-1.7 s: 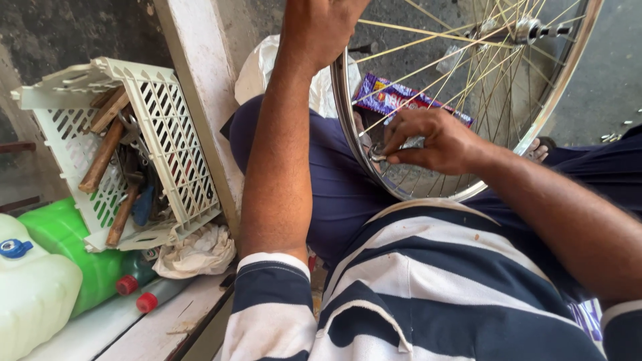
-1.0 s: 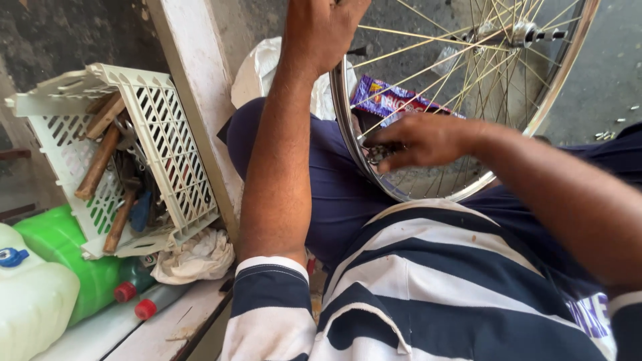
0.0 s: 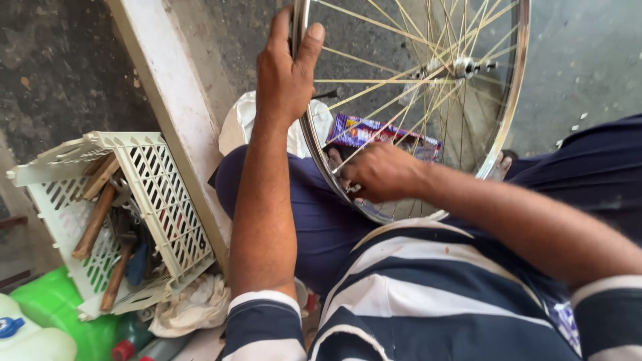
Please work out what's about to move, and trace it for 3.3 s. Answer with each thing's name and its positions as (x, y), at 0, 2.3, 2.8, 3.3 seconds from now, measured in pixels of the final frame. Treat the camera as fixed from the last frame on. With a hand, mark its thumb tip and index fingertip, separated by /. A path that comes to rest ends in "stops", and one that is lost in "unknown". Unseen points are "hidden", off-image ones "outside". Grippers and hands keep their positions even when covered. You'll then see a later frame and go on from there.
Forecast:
left hand: (316, 30)/(301, 10) (316, 33)/(302, 35) stops
right hand: (358, 197)/(357, 179) (360, 194)/(354, 184) (355, 193)/(350, 182) (357, 182)/(347, 169)

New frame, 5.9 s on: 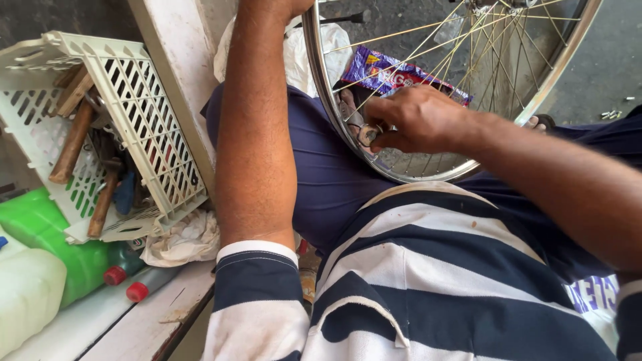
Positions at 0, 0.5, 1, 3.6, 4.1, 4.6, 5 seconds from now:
silver spoked bicycle wheel: hidden hidden (476, 19) (434, 45) (428, 37) (436, 33) (444, 27)
small round metal spoke wrench: (368, 135) (364, 131) (365, 137) (516, 49) (538, 40) (557, 32) (571, 26)
right hand: (372, 147)/(383, 129) (367, 147)/(368, 132) (376, 151)/(364, 129) (514, 80)/(535, 58) (542, 81)/(563, 55) (544, 70)/(570, 47) (554, 64)/(582, 42)

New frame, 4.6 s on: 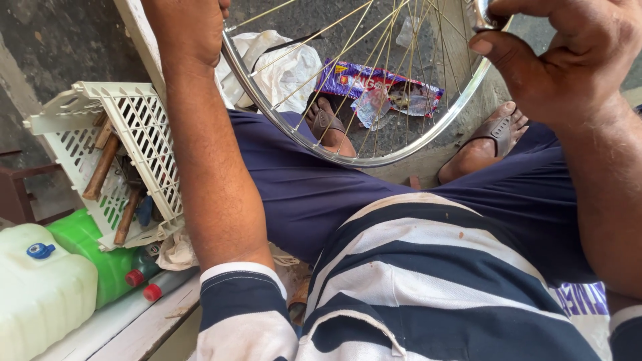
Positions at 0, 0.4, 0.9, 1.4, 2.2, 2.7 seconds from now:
silver spoked bicycle wheel: (369, 35) (380, 28) (368, 24) (378, 18) (407, 11) outside
small round metal spoke wrench: (485, 14) (502, 5) outside outside (541, 132) outside
right hand: (483, 53)/(500, 27) (496, 45)/(517, 19) (499, 43)/(520, 19) (518, 41)/(546, 18) (505, 149)/(545, 143) outside

